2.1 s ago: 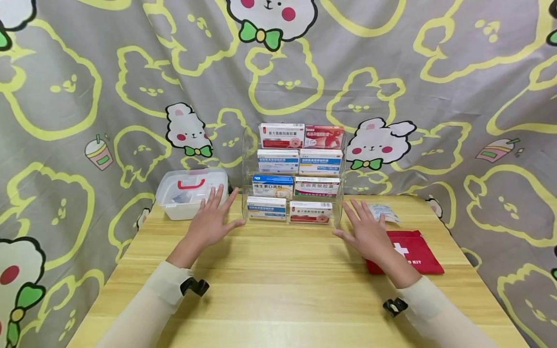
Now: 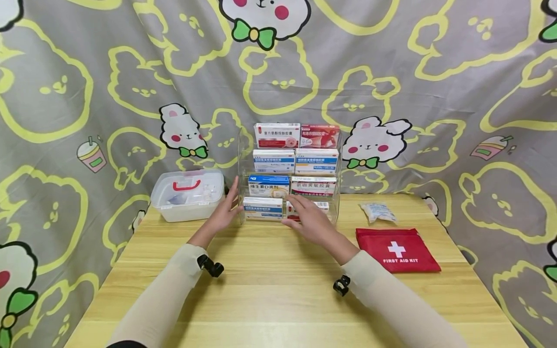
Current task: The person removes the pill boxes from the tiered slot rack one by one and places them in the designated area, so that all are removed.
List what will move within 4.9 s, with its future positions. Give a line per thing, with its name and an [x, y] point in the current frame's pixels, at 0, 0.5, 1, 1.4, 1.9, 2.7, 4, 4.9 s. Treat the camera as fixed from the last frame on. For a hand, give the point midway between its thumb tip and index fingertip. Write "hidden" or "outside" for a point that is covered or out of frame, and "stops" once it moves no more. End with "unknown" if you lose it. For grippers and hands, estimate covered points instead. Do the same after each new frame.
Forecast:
right hand: [284, 208] [279, 205] [276, 204] [275, 202] [275, 204] [277, 202] [280, 197] [284, 196]

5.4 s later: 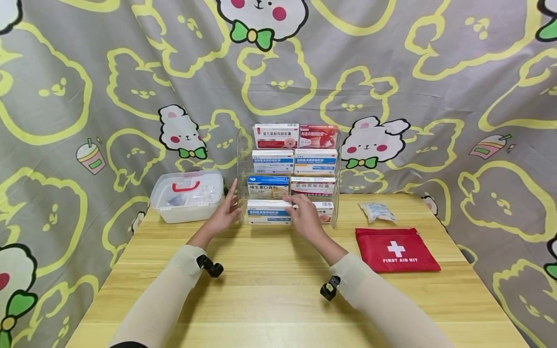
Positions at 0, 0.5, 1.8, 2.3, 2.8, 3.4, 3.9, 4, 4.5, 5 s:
white pill box with light blue stripes: [270, 212] [271, 224] [270, 236] [269, 240] [270, 242] [270, 244] [270, 244] [270, 244] [269, 240] [268, 236]
right hand: [284, 204] [285, 215] [280, 231] [281, 232] [282, 234] [281, 237] [278, 252] [278, 252] [277, 246] [276, 242]

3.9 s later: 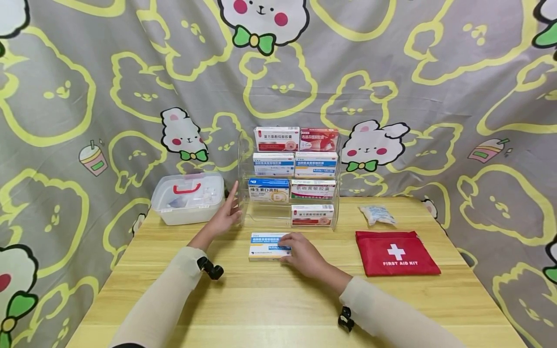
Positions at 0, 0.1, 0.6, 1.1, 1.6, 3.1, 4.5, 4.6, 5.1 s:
right hand: [278, 254] [278, 254] [278, 248] [276, 244] [275, 244] [301, 212] [307, 211] stops

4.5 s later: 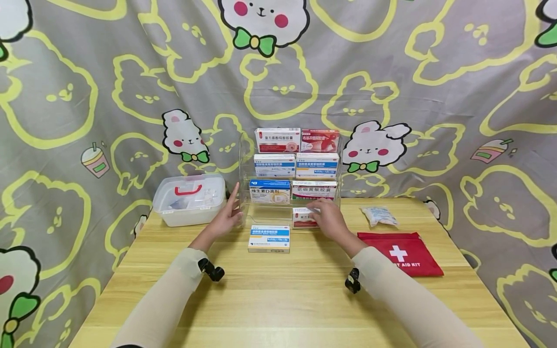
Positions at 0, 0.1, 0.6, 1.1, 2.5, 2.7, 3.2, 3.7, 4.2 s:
white and red pill box: [312, 217] [312, 218] [312, 217] [311, 213] [306, 222] [308, 226] [312, 235] [317, 243] [318, 248]
right hand: [308, 212] [308, 212] [307, 212] [307, 208] [302, 216] [303, 221] [307, 227] [311, 231] [311, 236]

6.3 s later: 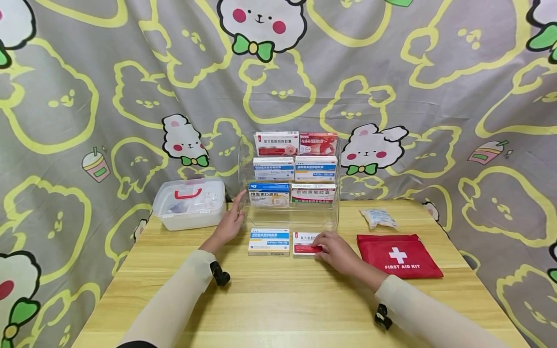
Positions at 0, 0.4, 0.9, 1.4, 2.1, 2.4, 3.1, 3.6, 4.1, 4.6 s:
right hand: [313, 254] [311, 251] [311, 251] [308, 240] [290, 201] [286, 190] [283, 188] [284, 190] [284, 188] [285, 183]

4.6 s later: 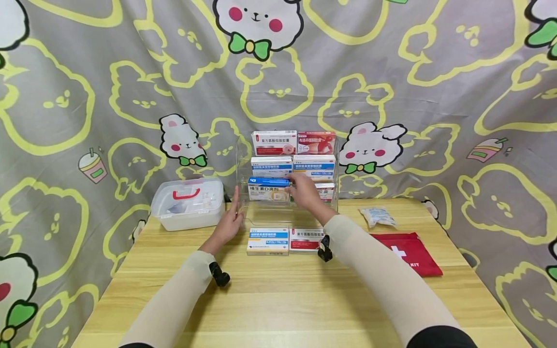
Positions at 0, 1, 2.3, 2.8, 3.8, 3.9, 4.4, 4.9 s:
vitamin D box with dark blue top: [270, 189] [269, 184] [275, 200] [274, 227] [271, 262] stops
right hand: [284, 183] [284, 178] [292, 194] [291, 219] [286, 254] [286, 255] stops

